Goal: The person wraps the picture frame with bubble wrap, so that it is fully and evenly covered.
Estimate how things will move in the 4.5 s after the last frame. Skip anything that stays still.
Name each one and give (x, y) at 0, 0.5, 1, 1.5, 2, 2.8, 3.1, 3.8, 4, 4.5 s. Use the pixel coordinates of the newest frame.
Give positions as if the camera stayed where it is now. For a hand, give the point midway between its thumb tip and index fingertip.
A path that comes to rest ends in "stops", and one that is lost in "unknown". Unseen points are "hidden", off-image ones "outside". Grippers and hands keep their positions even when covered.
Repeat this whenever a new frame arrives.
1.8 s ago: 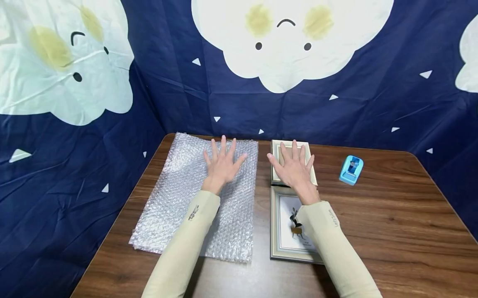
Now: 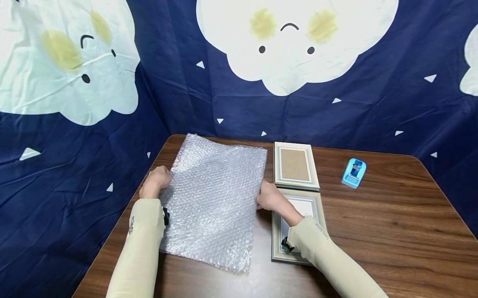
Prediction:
clear bubble wrap sheet: (210, 201) (226, 198) (254, 190) stops
picture frame with potted plant print: (297, 225) (297, 225) (297, 225) (297, 225) (297, 225) (297, 225) (297, 225) (305, 209) (303, 206) (290, 190)
right hand: (251, 195) (253, 200) (257, 189) (275, 176) (294, 181) (314, 198) (315, 207) (318, 202) (317, 199) (305, 187)

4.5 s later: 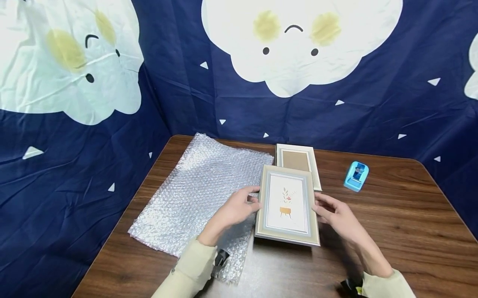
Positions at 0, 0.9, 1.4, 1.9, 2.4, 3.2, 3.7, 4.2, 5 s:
picture frame with potted plant print: (287, 203) (253, 184) (233, 180) (219, 179) (212, 181) (209, 184) stops
left hand: (255, 197) (222, 182) (203, 180) (190, 182) (183, 185) (182, 190) stops
right hand: (307, 201) (272, 180) (252, 176) (237, 179) (228, 179) (225, 180) stops

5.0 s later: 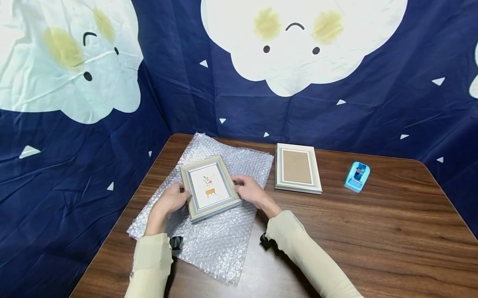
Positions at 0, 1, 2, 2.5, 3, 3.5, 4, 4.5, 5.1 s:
left hand: (180, 190) (180, 193) (182, 195) (181, 193) (181, 194) (181, 194) (182, 195) (178, 192) (139, 202)
right hand: (225, 183) (225, 182) (236, 174) (258, 162) (258, 162) (235, 176) (221, 190) (216, 196) (215, 196)

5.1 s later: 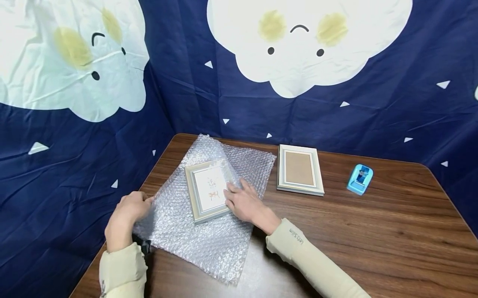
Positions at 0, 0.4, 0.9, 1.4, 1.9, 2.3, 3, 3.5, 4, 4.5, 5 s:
clear bubble wrap sheet: (208, 223) (209, 222) (209, 217) (212, 210) (212, 207) (212, 206) (213, 207) (214, 207) (213, 206) (213, 205) (212, 198)
left hand: (142, 200) (141, 210) (162, 193) (191, 185) (200, 188) (205, 191) (205, 196) (202, 196) (202, 193) (202, 194) (206, 191)
right hand: (218, 196) (218, 196) (218, 197) (218, 197) (218, 198) (224, 206) (231, 238) (231, 247) (231, 237) (228, 220) (220, 197)

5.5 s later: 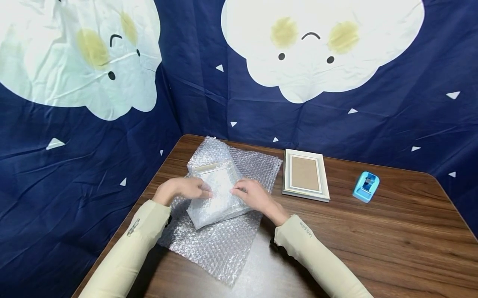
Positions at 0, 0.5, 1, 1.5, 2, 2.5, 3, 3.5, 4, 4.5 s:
left hand: (206, 197) (203, 196) (202, 194) (203, 189) (196, 169) (190, 148) (202, 145) (206, 140) (209, 149) (210, 179)
right hand: (226, 194) (216, 204) unknown

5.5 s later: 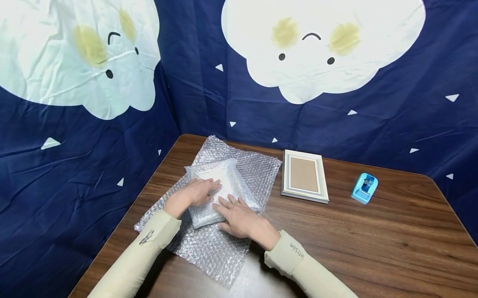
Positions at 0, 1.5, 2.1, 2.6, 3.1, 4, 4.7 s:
right hand: (208, 217) (268, 198) (327, 190) (365, 191) (365, 192) (361, 190) (362, 189)

